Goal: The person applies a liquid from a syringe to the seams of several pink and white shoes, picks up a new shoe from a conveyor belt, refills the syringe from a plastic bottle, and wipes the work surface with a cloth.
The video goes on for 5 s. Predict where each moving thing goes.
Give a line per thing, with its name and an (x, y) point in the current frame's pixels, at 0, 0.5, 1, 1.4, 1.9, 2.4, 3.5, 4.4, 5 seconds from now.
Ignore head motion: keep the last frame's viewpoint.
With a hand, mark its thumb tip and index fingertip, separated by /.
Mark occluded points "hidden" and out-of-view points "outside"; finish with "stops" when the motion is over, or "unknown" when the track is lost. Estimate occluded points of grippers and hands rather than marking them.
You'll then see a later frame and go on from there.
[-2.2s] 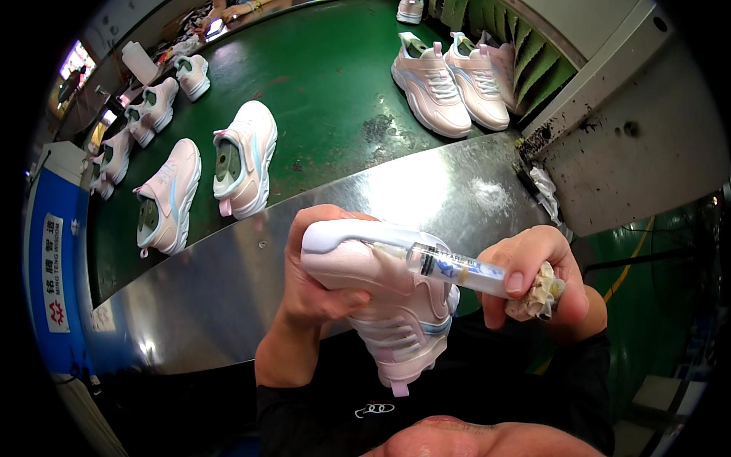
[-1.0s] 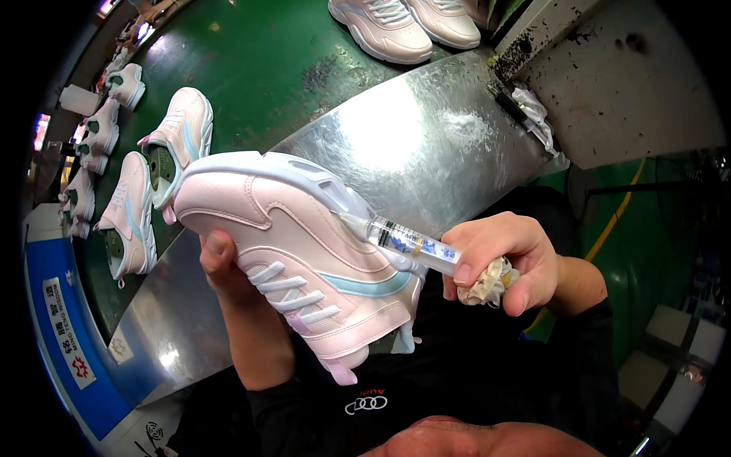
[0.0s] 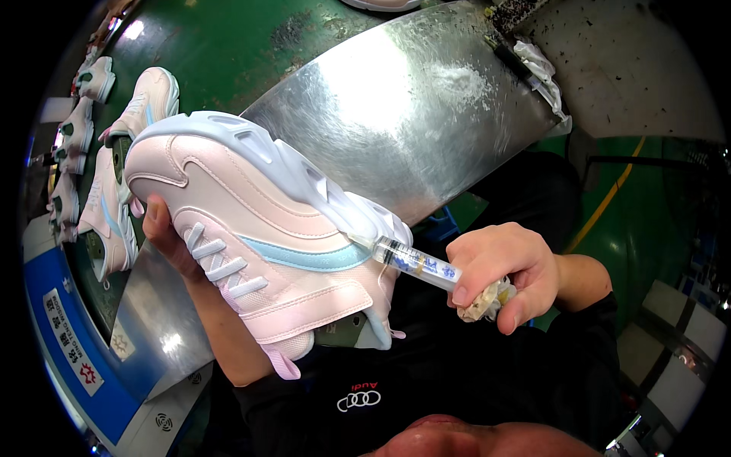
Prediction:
clear syringe with padded plunger: (428, 270) (435, 274) (435, 280) (427, 273) (397, 271) (387, 272) (392, 301) (482, 361) (517, 345)
pink and white sneaker: (265, 234) (264, 231) (261, 236) (259, 247) (252, 260) (265, 274) (293, 266) (325, 280) (359, 285)
left hand: (146, 203)/(172, 161) (144, 196)/(170, 159) (148, 202)/(185, 165) (150, 215)/(186, 184) (171, 313)/(175, 282) (231, 358)/(226, 321) (318, 373)/(335, 321) (356, 337)/(372, 289) (394, 306)/(408, 259)
right hand: (498, 339)/(455, 301) (497, 340)/(461, 305) (489, 339)/(461, 310) (475, 334)/(445, 301) (431, 330)/(414, 305) (417, 336)/(402, 307) (431, 375)/(408, 341) (509, 429)/(493, 403) (524, 418)/(521, 391)

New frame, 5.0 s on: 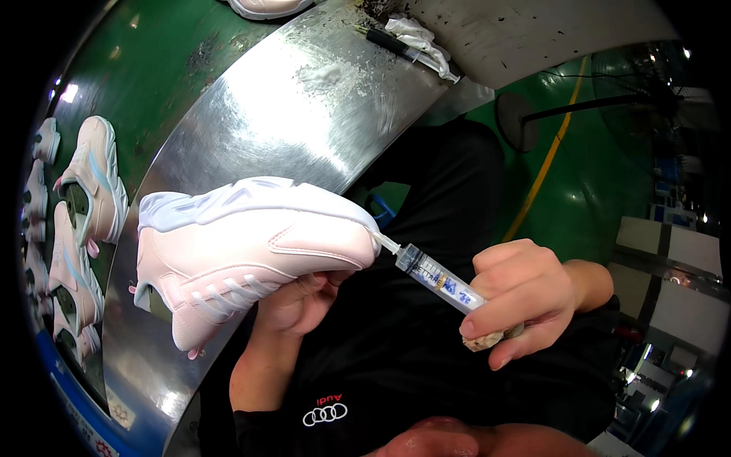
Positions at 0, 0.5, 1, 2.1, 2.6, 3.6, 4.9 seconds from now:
clear syringe with padded plunger: (445, 286) (420, 282) (402, 286) (338, 79) (332, 82) (350, 74) (264, 177)
pink and white sneaker: (251, 251) (240, 234) (231, 229) (206, 273) (207, 5) stops
pink and white sneaker: (94, 177) (94, 177) (94, 177) (94, 177) (94, 177) (180, 213) (188, 273)
left hand: (318, 284)/(320, 236) (293, 256)/(313, 204) (276, 257)/(316, 207) (266, 370)/(258, 304) (176, 129)/(196, 121) (250, 285)/(279, 284) (129, 289)/(121, 208)
right hand: (489, 364)/(467, 333) (432, 350)/(429, 329) (410, 320)/(406, 319) (352, 144)/(333, 98) (344, 159)/(324, 104) (363, 130)/(348, 97) (622, 259)/(320, 176)

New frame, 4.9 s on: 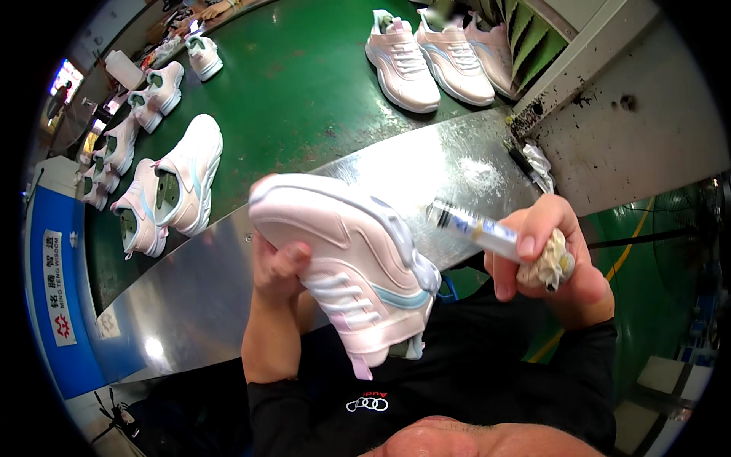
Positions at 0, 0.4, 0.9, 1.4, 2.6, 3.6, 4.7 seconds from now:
clear syringe with padded plunger: (491, 236) (440, 287) (420, 290) (402, 284) (430, 267) (430, 284) (438, 306)
pink and white sneaker: (348, 265) (352, 294) (326, 300) (321, 300) (320, 271) (308, 270) (300, 270)
left hand: (304, 248)/(307, 187) (340, 295)/(311, 208) (325, 313)/(291, 216) (320, 321)/(291, 219) (255, 246)/(272, 194) (223, 221)/(248, 207) (221, 198)/(256, 184)
right hand: (613, 305)/(521, 246) (618, 341)/(494, 302) (594, 356)/(472, 310) (564, 351)/(444, 305) (502, 329)/(457, 290) (479, 337)/(449, 306) (478, 354)/(455, 326)

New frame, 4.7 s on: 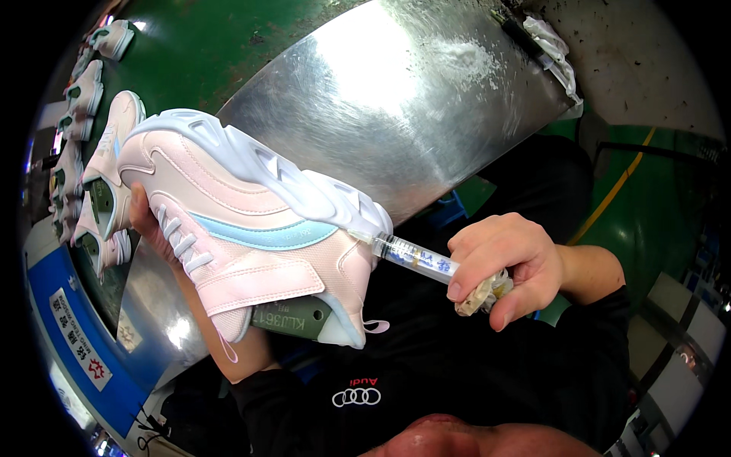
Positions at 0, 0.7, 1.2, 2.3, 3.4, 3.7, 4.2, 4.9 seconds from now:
clear syringe with padded plunger: (427, 264) (412, 259) (378, 256) (367, 261) (445, 346) (482, 356) (525, 346) (485, 328)
pink and white sneaker: (251, 228) (244, 245) (240, 248) (275, 261) (291, 263) (308, 267) (325, 258) (312, 232)
left hand: (134, 189)/(170, 149) (138, 230)/(170, 201) (175, 312)/(174, 278) (290, 364)/(300, 308) (354, 333)/(369, 285) (369, 322)/(387, 273) (396, 295)/(402, 257) (385, 270)/(399, 224)
right hand: (488, 332)/(453, 296) (460, 332)/(435, 297) (413, 323)/(398, 295) (400, 340)/(382, 302) (481, 422)/(458, 392) (506, 433)/(493, 403) (525, 422)/(523, 397) (467, 378)/(476, 368)

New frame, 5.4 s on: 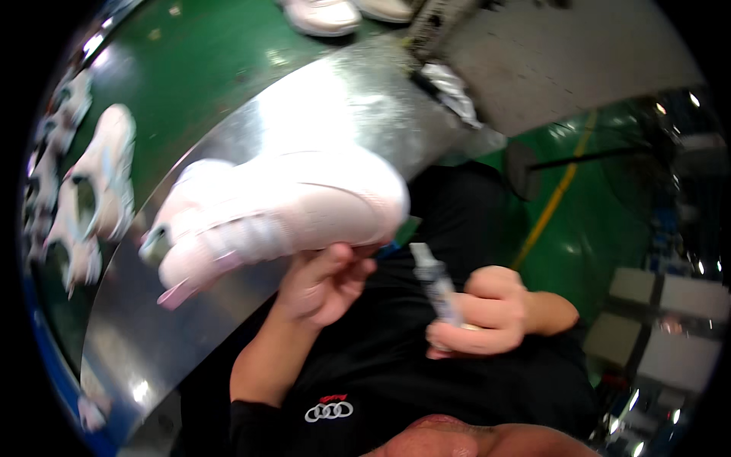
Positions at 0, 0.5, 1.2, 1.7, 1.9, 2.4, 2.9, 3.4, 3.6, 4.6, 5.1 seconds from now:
clear syringe with padded plunger: (440, 294) (404, 108) (394, 113) (387, 112) (396, 114) (412, 135) (416, 133) (357, 143) (293, 186) (279, 189) (309, 191)
pink and white sneaker: (274, 217) (253, 251) (301, 11) stops
pink and white sneaker: (105, 171) (105, 171) (105, 171) (112, 154) (157, 196) (205, 208) (232, 177) (226, 223) (227, 244) (224, 250) (216, 240)
left hand: (331, 249)/(356, 214) (278, 356)/(272, 290) (90, 221)/(111, 208) (76, 215)/(87, 220) (99, 244)/(122, 253) (123, 204)/(138, 203) (170, 112)/(190, 108) (156, 218)/(182, 153) (186, 259)/(168, 162) (189, 266)/(163, 166) (152, 244)/(171, 161)
right hand: (438, 337)/(444, 324) (398, 177)/(395, 128) (386, 181)/(386, 128) (379, 179)/(377, 125) (388, 172)/(387, 126) (407, 173)/(403, 141) (423, 173)/(411, 142) (563, 248)/(401, 150) (606, 239)/(362, 182) (534, 233)/(332, 201) (462, 253)/(352, 212)

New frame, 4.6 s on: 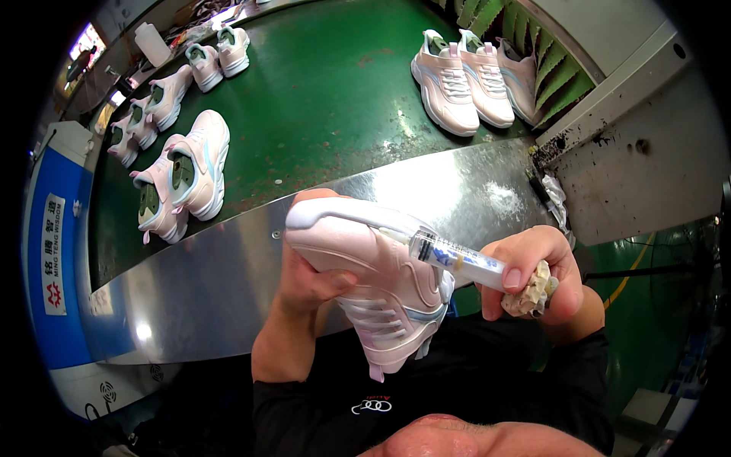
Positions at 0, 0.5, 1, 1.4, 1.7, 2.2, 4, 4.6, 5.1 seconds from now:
clear syringe with padded plunger: (471, 264) (469, 265) (463, 277) (455, 281) (456, 287) (463, 302) (430, 304) (430, 310) (430, 321)
pink and white sneaker: (375, 280) (358, 270) (341, 265) (323, 267) (318, 267) (313, 269) (300, 301) (319, 302) (329, 303)
left hand: (356, 283)/(335, 192) (318, 253)/(333, 188) (279, 228)/(305, 185) (243, 214)/(265, 187) (238, 203)/(261, 186) (232, 197)/(255, 181) (239, 352)/(247, 326) (296, 392)/(301, 352) (325, 399)/(343, 360)
right hand: (585, 316)/(500, 280) (545, 324)/(491, 286) (524, 324)/(483, 299) (504, 331)/(473, 306) (500, 335)/(472, 310) (512, 345)/(481, 322) (445, 354)/(437, 330) (442, 362)/(436, 335) (449, 372)/(438, 347)

